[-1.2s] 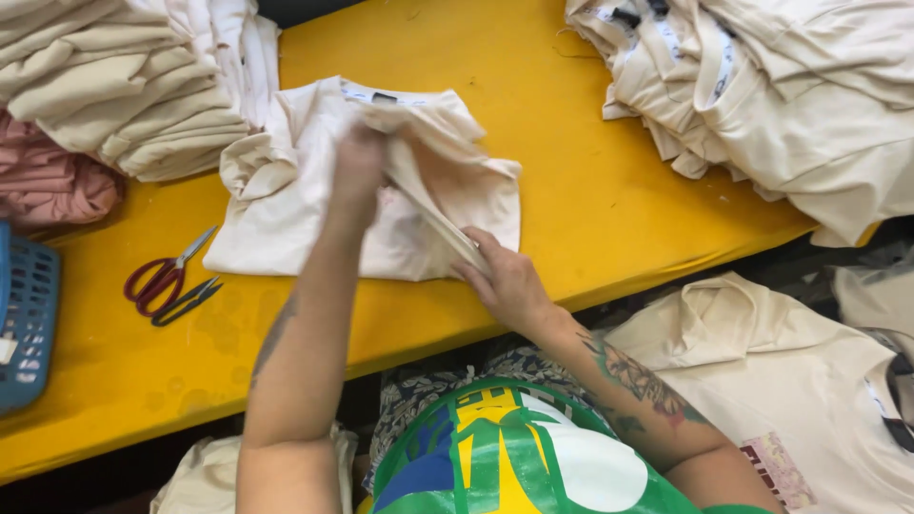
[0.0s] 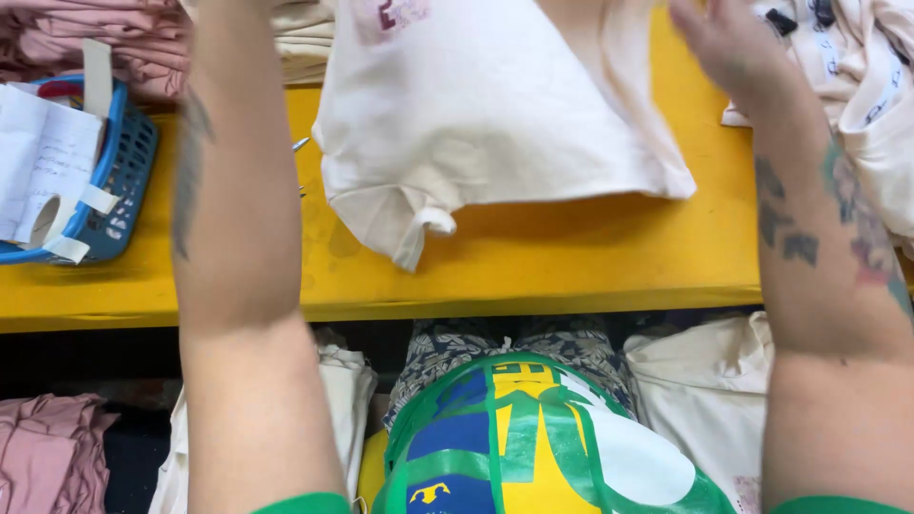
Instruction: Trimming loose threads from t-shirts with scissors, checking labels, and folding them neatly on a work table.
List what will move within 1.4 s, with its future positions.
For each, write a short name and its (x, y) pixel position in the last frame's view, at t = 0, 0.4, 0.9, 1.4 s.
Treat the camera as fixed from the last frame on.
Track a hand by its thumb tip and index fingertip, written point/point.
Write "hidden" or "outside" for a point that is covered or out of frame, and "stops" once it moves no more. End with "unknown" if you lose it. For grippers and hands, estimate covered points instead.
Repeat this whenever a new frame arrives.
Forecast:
cream t-shirt with pink print: (478, 100) (500, 122) (479, 159) (456, 224)
left hand: (463, 179)/(457, 122) (433, 212)/(432, 208) (293, 151)/(286, 163) (339, 263)/(316, 284)

